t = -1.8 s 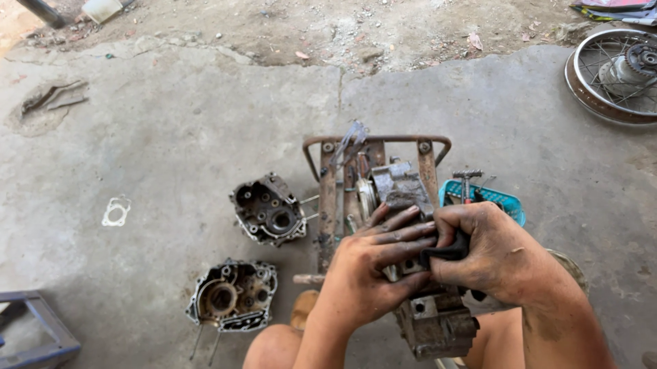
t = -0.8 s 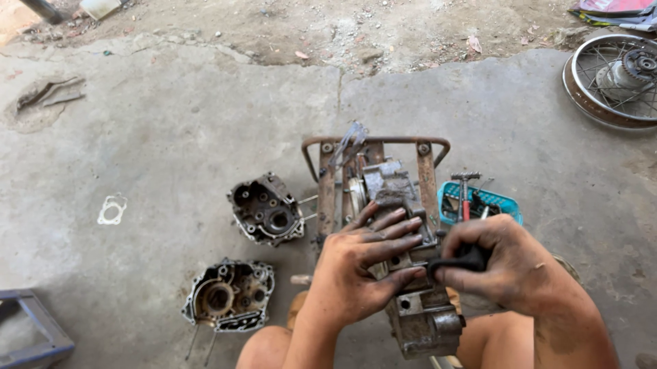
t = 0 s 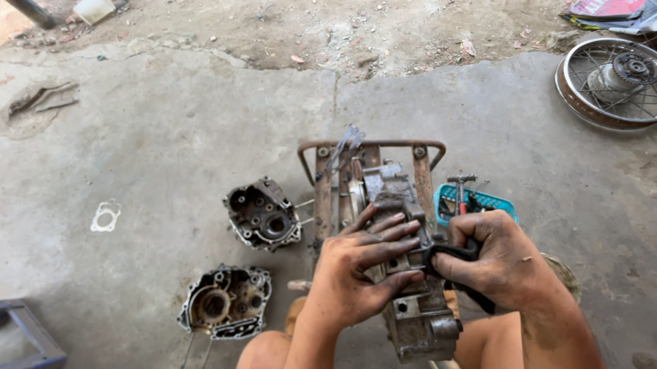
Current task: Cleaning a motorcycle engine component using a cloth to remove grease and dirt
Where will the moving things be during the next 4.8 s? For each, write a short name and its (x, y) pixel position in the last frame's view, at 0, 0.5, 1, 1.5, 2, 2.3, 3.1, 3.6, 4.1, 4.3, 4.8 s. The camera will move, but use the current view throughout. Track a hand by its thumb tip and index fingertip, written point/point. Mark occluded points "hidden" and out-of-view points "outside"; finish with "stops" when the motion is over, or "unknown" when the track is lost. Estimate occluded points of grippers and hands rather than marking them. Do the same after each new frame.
black cloth: (458, 254) (465, 248) (462, 249) (464, 272) (462, 265) (463, 276) (475, 286) (464, 277) (472, 254) (460, 265) (472, 262)
left hand: (420, 281)/(420, 244) (419, 278)/(419, 245) (419, 287)/(410, 255) (417, 285)/(408, 254) (413, 282)/(398, 256) (421, 288)/(407, 259) (428, 290)/(412, 265) (425, 277)/(408, 253) (420, 275)/(404, 249) (422, 277)/(404, 251) (419, 277)/(407, 246)
right hand: (440, 263)/(473, 266) (449, 263)/(470, 262) (456, 275)/(445, 252) (460, 287)/(441, 265) (456, 278)/(443, 254) (453, 288)/(432, 271) (466, 303)/(458, 298) (449, 296)/(457, 296) (454, 264)/(473, 266) (449, 292)/(470, 287) (451, 279)/(472, 276)

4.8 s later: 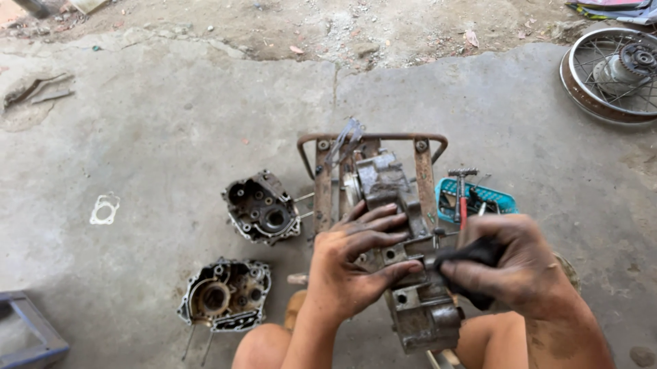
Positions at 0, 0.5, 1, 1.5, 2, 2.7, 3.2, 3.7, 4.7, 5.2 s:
greasy grey metal crankcase half: (406, 251) (401, 249) (403, 250) (406, 255) (397, 268) (400, 218) (399, 224) (396, 251) (379, 209) (378, 223)
black cloth: (474, 258) (468, 269) (457, 255) (443, 260) (433, 283) (427, 251) (457, 222) (435, 256) (430, 252) (408, 245)
left hand: (420, 273)/(408, 242) (412, 266)/(403, 236) (414, 272)/(409, 244) (350, 231)/(325, 175) (360, 217)/(365, 188) (374, 282)/(363, 229) (371, 278)/(362, 231) (366, 286)/(377, 217) (392, 256)/(371, 229) (349, 223)/(342, 193)
right hand: (452, 276)/(473, 273) (467, 246)/(498, 245) (434, 259)/(465, 258) (428, 207)/(415, 194) (412, 220)/(401, 218) (454, 188)/(446, 181) (406, 260)/(442, 172) (432, 261)/(414, 215) (392, 261)/(413, 231) (375, 254)/(390, 234)

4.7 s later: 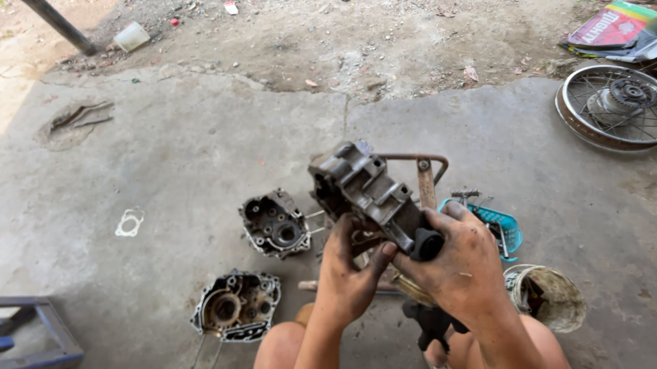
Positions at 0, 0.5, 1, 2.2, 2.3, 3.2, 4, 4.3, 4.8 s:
greasy grey metal crankcase half: (382, 210) (381, 225) (377, 239) (382, 226) (384, 227) (383, 228) (387, 232) (388, 231) (388, 237)
black cloth: (427, 248) (408, 245) (424, 264) (414, 259) (416, 254) (412, 261) (423, 252) (416, 263) (429, 252)
left hand: (393, 250)/(375, 227) (356, 222)/(350, 199) (341, 209)/(346, 177) (370, 212)/(367, 190) (372, 213)/(371, 190) (368, 213)/(373, 195) (369, 216)/(376, 197) (378, 212)/(384, 205) (369, 214)/(377, 201)
right hand: (394, 256)/(412, 230) (378, 253)/(392, 236) (393, 284)/(402, 267) (409, 277)/(395, 244) (411, 261)/(400, 240) (403, 263)/(408, 257) (414, 258)/(407, 233) (405, 268)/(402, 250) (405, 261)/(408, 236)

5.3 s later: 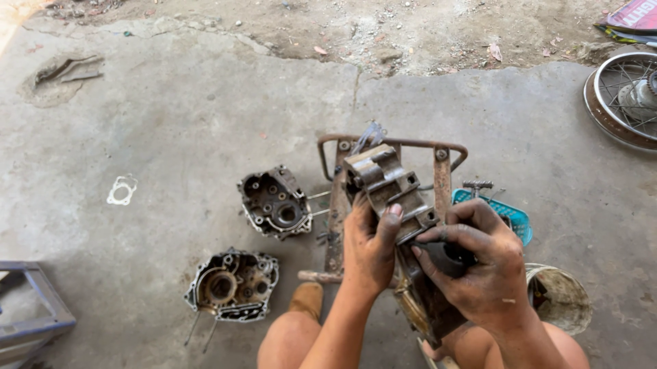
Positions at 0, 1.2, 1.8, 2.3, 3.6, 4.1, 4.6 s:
black cloth: (452, 256) (467, 264) (432, 271) (436, 271) (465, 258) (478, 257) (425, 246)
left hand: (394, 214)/(398, 198) (386, 214)/(395, 203) (385, 209)/(393, 196) (402, 207)/(409, 192) (401, 208)/(406, 194) (399, 207)/(404, 195) (390, 204)/(389, 187)
right hand: (419, 256)/(421, 241) (452, 241)/(452, 225) (425, 288)/(410, 249) (425, 277)/(419, 252) (461, 254)/(476, 250) (452, 263)/(453, 255) (429, 269)/(426, 263)

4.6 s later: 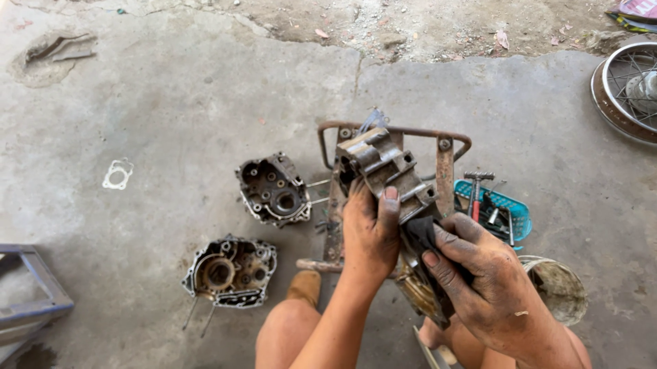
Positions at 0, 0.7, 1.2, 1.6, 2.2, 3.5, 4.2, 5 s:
greasy grey metal crankcase half: (407, 219) (409, 219) (417, 223) (421, 228) (426, 234) (417, 224) (427, 227) (424, 229)
black cloth: (426, 238) (430, 239) (431, 252) (434, 254) (427, 257) (433, 243) (442, 244) (437, 253)
left hand: (392, 194)/(391, 176) (393, 193)/(394, 177) (400, 200)/(405, 170) (404, 208)/(410, 181) (405, 205)/(418, 182) (401, 203)/(411, 180) (410, 205)/(418, 183) (405, 207)/(414, 183)
right hand: (430, 261)/(427, 255) (434, 256)/(428, 256) (435, 261)/(421, 262) (438, 267)/(421, 272) (443, 276)/(428, 264) (431, 255)/(418, 249) (436, 258)/(425, 254) (437, 268)/(429, 270)

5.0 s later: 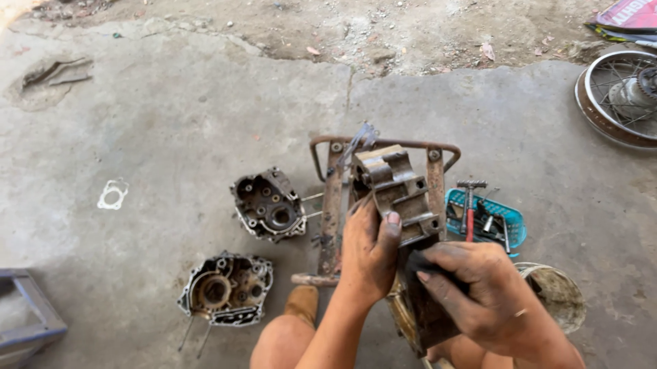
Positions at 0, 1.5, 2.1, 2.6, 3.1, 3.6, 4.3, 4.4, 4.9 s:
greasy grey metal crankcase half: (413, 241) (411, 238) (411, 239) (409, 240) (401, 231) (402, 231) (405, 235) (404, 241) (412, 246)
black cloth: (427, 264) (427, 257) (425, 257) (434, 267) (411, 245) (412, 244) (419, 233) (408, 229) (419, 232)
left hand: (394, 220)/(401, 195) (398, 219)/(405, 194) (397, 219)/(403, 193) (393, 218)/(400, 196) (380, 209)/(387, 188) (381, 208)/(389, 184) (379, 206)/(387, 186) (381, 209)/(394, 193) (391, 212)/(406, 196)
right hand: (427, 279)/(419, 281) (427, 267)/(418, 269) (427, 270)/(414, 267) (440, 282)/(422, 274) (413, 264)/(412, 260) (414, 261)/(408, 249) (442, 260)/(415, 236) (424, 252)/(409, 241) (409, 244)/(413, 230)

